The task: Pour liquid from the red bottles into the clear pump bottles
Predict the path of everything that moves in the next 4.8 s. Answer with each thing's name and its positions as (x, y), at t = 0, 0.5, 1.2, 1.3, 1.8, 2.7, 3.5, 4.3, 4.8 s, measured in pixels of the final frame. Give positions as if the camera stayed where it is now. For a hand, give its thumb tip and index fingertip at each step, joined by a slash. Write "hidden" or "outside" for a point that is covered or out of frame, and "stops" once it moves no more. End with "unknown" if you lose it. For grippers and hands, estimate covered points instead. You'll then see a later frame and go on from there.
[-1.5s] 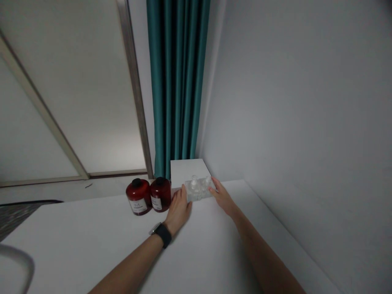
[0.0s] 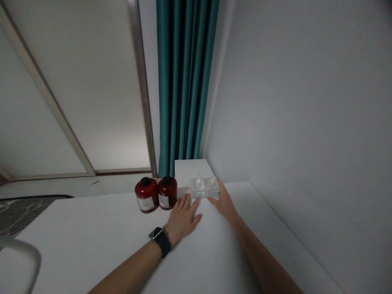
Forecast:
red bottle with white label: (146, 195) (146, 195) (146, 195) (146, 198) (113, 203) (42, 203) (33, 205) stops
red bottle with white label: (167, 194) (167, 194) (167, 194) (166, 195) (139, 198) (73, 198) (69, 199) stops
small black bottle cap: (168, 180) (168, 180) (168, 180) (167, 181) (136, 185) (60, 184) (55, 184) stops
left hand: (199, 214)/(199, 198) (190, 223)/(193, 208) (136, 219)/(135, 198) (142, 218)/(139, 191) (116, 219)/(115, 201) (54, 221)/(54, 209) (46, 222)/(32, 212) (102, 274)/(109, 267) (86, 289)/(99, 284)
right hand: (209, 197)/(216, 178) (213, 203)/(215, 188) (172, 211)/(180, 186) (170, 210)/(177, 187) (145, 214)/(151, 191) (86, 216)/(98, 186) (91, 214)/(103, 184) (133, 251)/(131, 237) (128, 277)/(120, 262)

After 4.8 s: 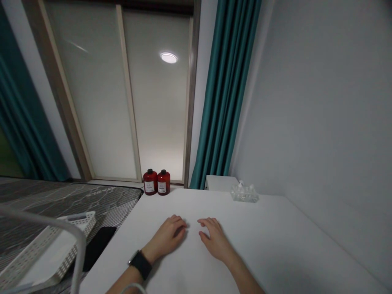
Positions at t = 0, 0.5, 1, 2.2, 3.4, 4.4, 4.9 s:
red bottle with white label: (164, 183) (164, 183) (164, 183) (164, 183) (164, 183) (189, 206) (195, 218)
small black bottle cap: (164, 171) (164, 171) (164, 171) (164, 171) (164, 171) (193, 193) (203, 201)
left hand: (183, 230)/(188, 231) (183, 230)/(188, 230) (184, 231)/(189, 230) (184, 235)/(189, 231) (160, 211)/(164, 210) (189, 226)/(179, 200) (197, 229)/(195, 208)
right hand: (203, 233)/(197, 224) (202, 235)/(196, 226) (202, 235)/(196, 226) (202, 237)/(195, 228) (167, 175)/(169, 171) (188, 194)/(188, 193) (198, 203)/(202, 204)

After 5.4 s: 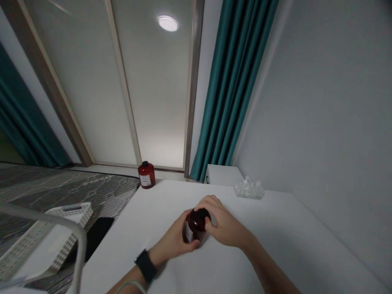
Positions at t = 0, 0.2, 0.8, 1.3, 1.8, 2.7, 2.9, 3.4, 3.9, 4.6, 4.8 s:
red bottle with white label: (195, 226) (197, 227) (197, 228) (202, 230) (201, 230) (197, 215) (199, 210) stops
small black bottle cap: (203, 214) (202, 216) (204, 220) (206, 219) (216, 209) (210, 212) (212, 210) (198, 222) (182, 217) (166, 206) (166, 206)
left hand: (198, 242)/(198, 211) (199, 244)/(198, 209) (199, 247)/(200, 210) (202, 249)/(202, 212) (200, 247)/(198, 209) (191, 219)/(194, 201) (192, 212)/(196, 195) (195, 230)/(195, 223) (181, 219)/(184, 214) (168, 207)/(172, 197) (178, 214)/(183, 203)
right hand: (207, 220)/(194, 213) (201, 218)/(196, 200) (201, 222)/(204, 202) (203, 224)/(205, 206) (217, 214)/(220, 206) (211, 216)/(214, 213) (211, 214)/(215, 213) (200, 222)/(201, 220) (197, 223)/(195, 225) (199, 223)/(197, 224) (212, 213)/(208, 215)

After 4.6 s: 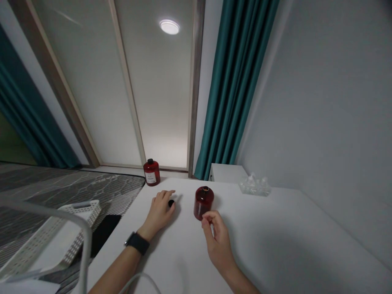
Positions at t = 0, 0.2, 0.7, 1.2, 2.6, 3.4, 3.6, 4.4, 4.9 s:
clear square pump bottle: (247, 186) (247, 186) (247, 186) (246, 186) (198, 235) (202, 233) (199, 239) (203, 238) (205, 236)
white pump head with tube: (251, 178) (251, 178) (251, 178) (249, 178) (199, 222) (198, 222) (199, 226) (204, 228) (206, 226)
left hand: (173, 204)/(176, 193) (183, 209)/(187, 199) (192, 220)/(200, 214) (192, 223)/(201, 219) (201, 230)/(203, 227) (205, 231)/(199, 228) (205, 237)/(196, 228) (207, 242)/(202, 226) (203, 237)/(202, 228)
right hand: (205, 218)/(202, 219) (217, 208)/(213, 211) (245, 190)/(243, 181) (243, 187)/(242, 180) (207, 245)/(203, 221) (198, 253)/(201, 216) (201, 254)/(202, 212) (200, 255)/(202, 218) (203, 253)/(205, 212)

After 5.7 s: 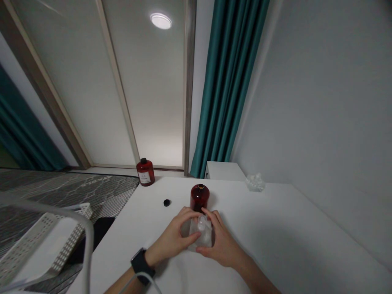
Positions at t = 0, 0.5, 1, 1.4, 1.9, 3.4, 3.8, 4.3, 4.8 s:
white pump head with tube: (202, 225) (202, 223) (197, 216) (190, 211) (185, 210) (165, 196) (165, 197) (162, 196) (160, 200)
left hand: (199, 232)/(204, 218) (202, 233)/(203, 222) (200, 227)/(199, 217) (191, 216)/(186, 212) (189, 212)/(184, 211) (162, 201)/(164, 195) (162, 201)/(163, 194) (157, 202)/(160, 194) (160, 200)/(160, 190)

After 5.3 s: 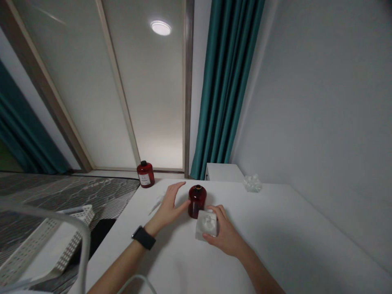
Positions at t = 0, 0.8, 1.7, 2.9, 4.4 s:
red bottle with white label: (197, 201) (187, 204) (184, 219) (185, 225) (187, 222)
left hand: (188, 200)/(187, 184) (194, 204)/(188, 190) (192, 229)/(184, 202) (192, 241)/(194, 212) (195, 233)/(191, 207)
right hand: (207, 236)/(206, 210) (203, 239)/(206, 206) (200, 235)/(211, 206) (209, 240)/(213, 204) (208, 233)/(204, 194)

